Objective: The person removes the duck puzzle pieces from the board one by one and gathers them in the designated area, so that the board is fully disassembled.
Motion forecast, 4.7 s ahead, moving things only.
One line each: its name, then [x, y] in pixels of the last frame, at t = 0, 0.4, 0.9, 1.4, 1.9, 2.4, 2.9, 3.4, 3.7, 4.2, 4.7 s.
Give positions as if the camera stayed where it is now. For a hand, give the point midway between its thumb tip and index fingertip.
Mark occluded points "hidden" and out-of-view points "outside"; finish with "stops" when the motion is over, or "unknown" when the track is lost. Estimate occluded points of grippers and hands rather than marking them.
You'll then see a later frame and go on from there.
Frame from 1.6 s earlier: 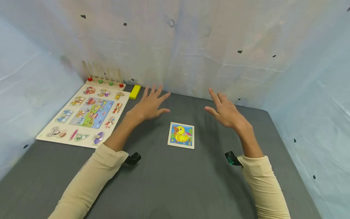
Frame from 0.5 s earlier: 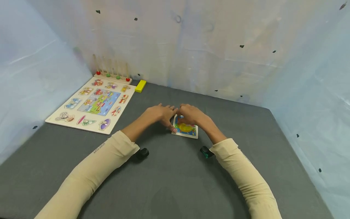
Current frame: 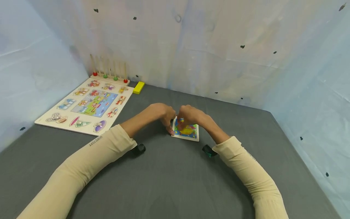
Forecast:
blue corner puzzle piece with orange beak: [180, 121] [180, 120] [179, 121] [179, 121] [185, 112] [211, 114] [212, 122] stops
right hand: [176, 126] [175, 125] [175, 122] [176, 122] [182, 113] [209, 112] [211, 119] [209, 120] [210, 120] [204, 113] [189, 120]

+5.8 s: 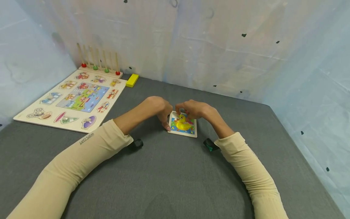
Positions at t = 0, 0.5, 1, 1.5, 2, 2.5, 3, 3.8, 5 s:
puzzle piece with yellow duck head: [183, 117] [183, 115] [184, 115] [185, 113] [198, 105] [210, 107] [218, 115] stops
right hand: [179, 119] [180, 117] [179, 118] [181, 116] [194, 108] [207, 109] [219, 117] [218, 119] [213, 114]

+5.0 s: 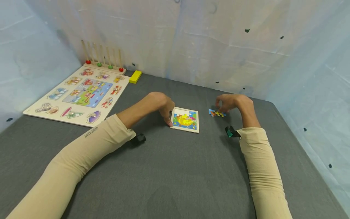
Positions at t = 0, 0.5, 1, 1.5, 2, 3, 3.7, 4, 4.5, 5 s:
blue and green corner puzzle piece: [193, 114] [193, 114] [193, 114] [193, 114] [193, 114] [194, 113] [194, 113] [194, 112] [198, 108] [221, 104]
right hand: [215, 110] [200, 109] [192, 112] [190, 115] [190, 116] [190, 116] [189, 116] [189, 116] [194, 109] [219, 107]

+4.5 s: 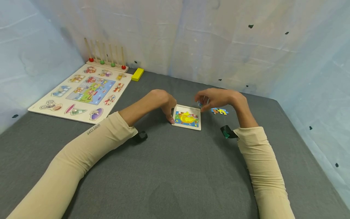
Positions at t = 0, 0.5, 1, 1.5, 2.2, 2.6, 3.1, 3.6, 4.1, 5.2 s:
blue and green corner puzzle piece: [200, 105] [224, 102] [233, 112] stops
right hand: [196, 107] [221, 104] [230, 114] [230, 115] [229, 115] [228, 114] [227, 111] [211, 107] [189, 110] [179, 118]

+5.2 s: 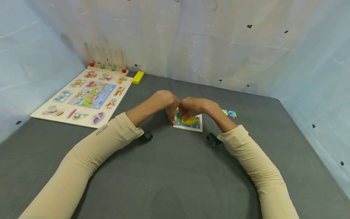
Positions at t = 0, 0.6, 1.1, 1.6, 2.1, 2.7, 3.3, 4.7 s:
blue and yellow edge puzzle piece: [180, 116] [182, 114] [193, 111] [218, 119] stops
right hand: [181, 120] [182, 118] [192, 110] [217, 117] [221, 121] [218, 121] [217, 120] [199, 111]

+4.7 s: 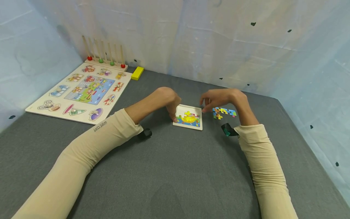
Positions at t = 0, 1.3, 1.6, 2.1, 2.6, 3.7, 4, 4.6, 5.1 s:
yellow duck body puzzle piece: [189, 116] [188, 116] [189, 114] [190, 113] [190, 111] [226, 116] stops
right hand: [199, 109] [189, 117] [188, 116] [190, 114] [188, 112] [224, 112] [225, 114] [223, 114] [222, 114]

